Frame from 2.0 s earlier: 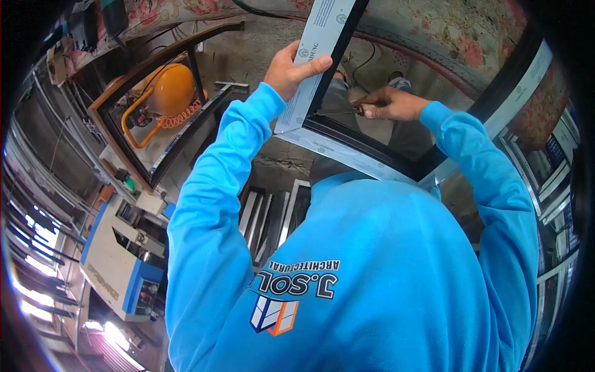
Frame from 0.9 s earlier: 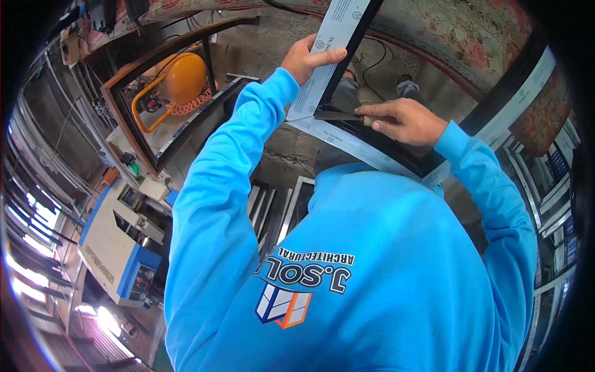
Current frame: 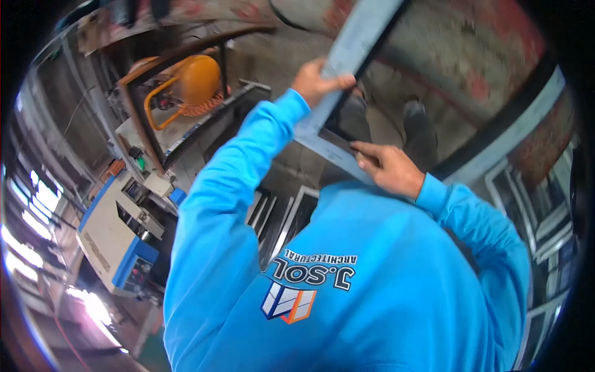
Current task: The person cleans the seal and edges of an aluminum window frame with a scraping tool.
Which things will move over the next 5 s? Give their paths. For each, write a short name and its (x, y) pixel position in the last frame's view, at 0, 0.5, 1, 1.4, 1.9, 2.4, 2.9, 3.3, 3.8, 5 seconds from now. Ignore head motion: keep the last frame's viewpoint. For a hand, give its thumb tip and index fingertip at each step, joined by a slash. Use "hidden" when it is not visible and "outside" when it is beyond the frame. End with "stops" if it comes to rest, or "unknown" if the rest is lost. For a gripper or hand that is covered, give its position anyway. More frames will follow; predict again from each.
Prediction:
window frame with white protective film: (446, 79) (490, 20) (493, 14) (490, 33) (481, 42) (469, 49) (468, 54) (473, 60) (474, 62) outside
scraper with wooden handle: (355, 152) (380, 143) (390, 154) (407, 142) (378, 123) (362, 107) (364, 106) (360, 103) (401, 118) (431, 78)
left hand: (355, 81)/(347, 73) (342, 100)/(332, 79) (326, 113)/(311, 96) (334, 126)/(306, 100) (351, 80)/(339, 67) (350, 79)/(340, 69) (352, 78)/(339, 69) (351, 79)/(339, 69) (340, 81)/(335, 75) (232, 69)/(265, 65)
right hand: (364, 163)/(357, 147) (384, 155)/(374, 132) (396, 170)/(392, 140) (414, 167)/(416, 136) (396, 140)/(381, 117) (378, 111)/(363, 95) (379, 115)/(366, 101) (377, 102)/(367, 92) (411, 123)/(421, 119) (449, 103)/(456, 88)

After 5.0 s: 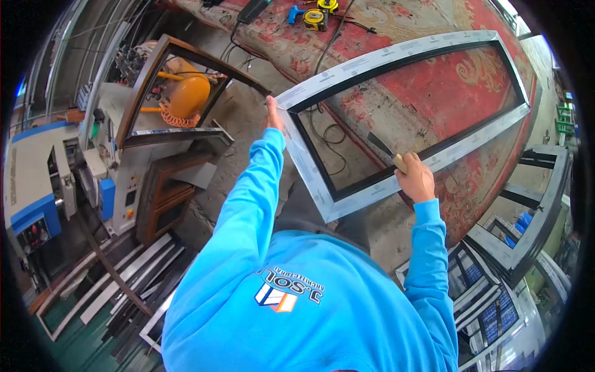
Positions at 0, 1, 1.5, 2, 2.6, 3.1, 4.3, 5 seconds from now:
window frame with white protective film: (418, 112) (378, 111) (390, 119) (370, 120) (349, 120) (344, 119) (356, 123) (355, 125)
scraper with wooden handle: (392, 155) (382, 157) (363, 168) (361, 180) (355, 178) (350, 177) (351, 180) (344, 178)
left hand: (268, 95)/(279, 109) (276, 118)/(281, 121) (311, 158)/(304, 161) (311, 160)/(305, 159) (311, 159)/(307, 160) (312, 158)/(306, 159) (307, 156)/(305, 159) (306, 155)/(304, 160)
right hand: (399, 172)/(406, 163) (387, 169)/(390, 156) (386, 166)/(368, 158) (381, 177)/(361, 173) (375, 176)/(354, 172) (367, 171)/(349, 171) (367, 177)/(353, 176) (361, 176)/(344, 173)

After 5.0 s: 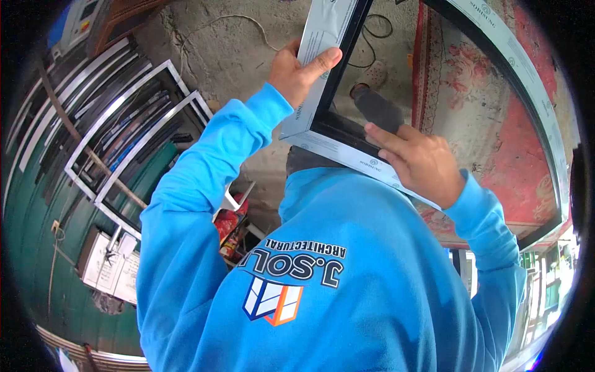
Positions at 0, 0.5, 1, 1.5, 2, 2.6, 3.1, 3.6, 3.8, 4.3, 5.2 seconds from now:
window frame with white protective film: (451, 98) (445, 101) (440, 90) (438, 99) (442, 98) (443, 103) (448, 109) (434, 113) (412, 102) (390, 93) (401, 89)
scraper with wooden handle: (364, 134) (365, 141) (362, 139) (361, 132) (357, 136) (353, 137) (387, 146) (359, 136) (343, 125) (331, 110) (331, 125)
left hand: (340, 55)/(329, 49) (327, 65)/(335, 56) (317, 63)/(330, 61) (314, 63)/(319, 58) (318, 59)/(324, 54) (318, 57)/(323, 53) (320, 57)/(324, 50) (288, 75)/(297, 71) (271, 72)/(281, 69) (275, 67)/(294, 68) (280, 67)/(285, 65)
right hand: (387, 156)/(371, 129) (392, 164)/(376, 135) (384, 161)/(372, 136) (384, 157)/(365, 134) (381, 163)/(367, 138) (379, 162)/(366, 136) (396, 173)/(397, 157) (376, 143)/(375, 129) (355, 131)/(352, 116) (338, 117)/(335, 102) (334, 135)/(335, 121)

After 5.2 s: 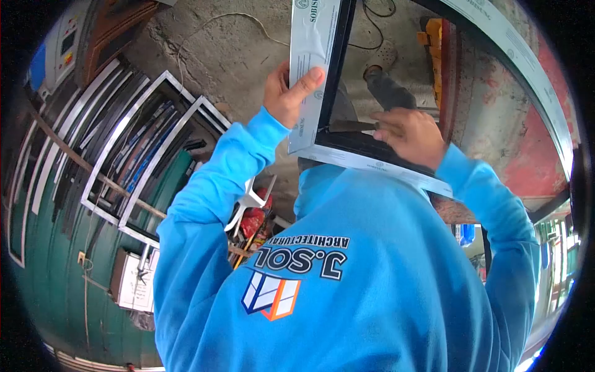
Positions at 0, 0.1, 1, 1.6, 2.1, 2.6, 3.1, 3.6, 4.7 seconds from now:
window frame with white protective film: (446, 93) (452, 91) (460, 109) (459, 113) (449, 112) (431, 96) (443, 104) (443, 116) (509, 152)
scraper with wooden handle: (372, 126) (371, 126) (365, 99) (379, 133) (356, 144) (348, 135) (358, 140) (352, 136) (496, 151)
left hand: (320, 74)/(319, 67) (320, 70)/(319, 61) (320, 71)/(321, 61) (319, 70)/(322, 62) (320, 73)/(322, 63) (322, 72)/(323, 66) (324, 73)/(323, 64) (322, 72)/(323, 64) (312, 131)/(299, 110)
right hand: (377, 137)/(375, 120) (380, 128)/(378, 115) (382, 103)/(364, 96) (398, 152)/(388, 123) (375, 159)/(357, 140) (366, 144)/(351, 132) (370, 149)/(364, 146) (366, 146)/(351, 133) (494, 168)/(480, 156)

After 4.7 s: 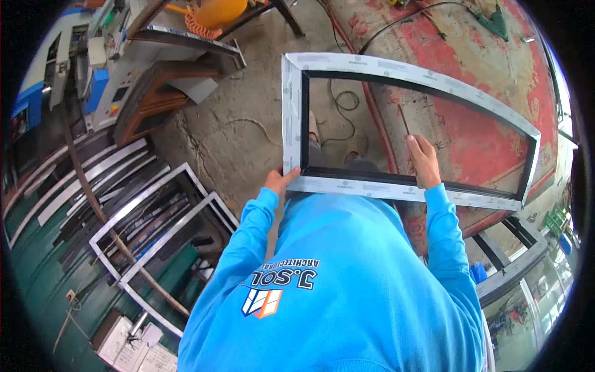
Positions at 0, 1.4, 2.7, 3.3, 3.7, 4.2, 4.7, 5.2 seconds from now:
window frame with white protective film: (423, 130) (420, 18) hidden (477, 144) (455, 126) (436, 121) (411, 113) (402, 110)
scraper with wooden handle: (407, 130) hidden (510, 231) (457, 202) (447, 184) (451, 168) (323, 107) (325, 103)
left hand: (299, 171)/(292, 167) (293, 138)/(293, 106) unknown

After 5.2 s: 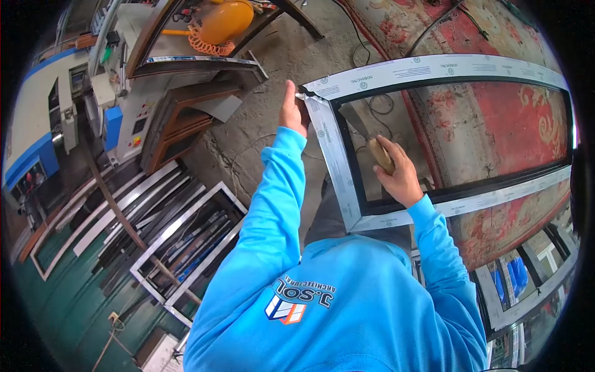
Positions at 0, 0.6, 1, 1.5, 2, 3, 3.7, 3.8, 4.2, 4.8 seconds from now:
window frame with white protective film: (456, 139) (453, 139) (444, 135) (445, 137) (445, 136) (446, 135) (445, 134) (448, 135) (449, 135) (453, 135)
scraper with wooden handle: (370, 139) (359, 137) (361, 137) (357, 138) (363, 135) (381, 120) (373, 104) (375, 105) (384, 105) (376, 143)
left hand: (285, 81)/(311, 81) (327, 103)/(319, 93) (341, 109)/(323, 95) (339, 106)/(322, 94) (343, 110)/(325, 95) (351, 107)/(321, 101) (349, 97)/(321, 100) (350, 98)/(321, 100) (351, 105)/(318, 102) (351, 107)/(322, 99)
right hand: (379, 167)/(381, 137) (371, 155)/(367, 132) (370, 151)/(366, 130) (366, 153)/(366, 131) (371, 148)/(365, 128) (391, 137)/(392, 115) (382, 115)/(381, 102) (383, 114)/(383, 103) (394, 114)/(393, 103) (383, 153)/(375, 142)

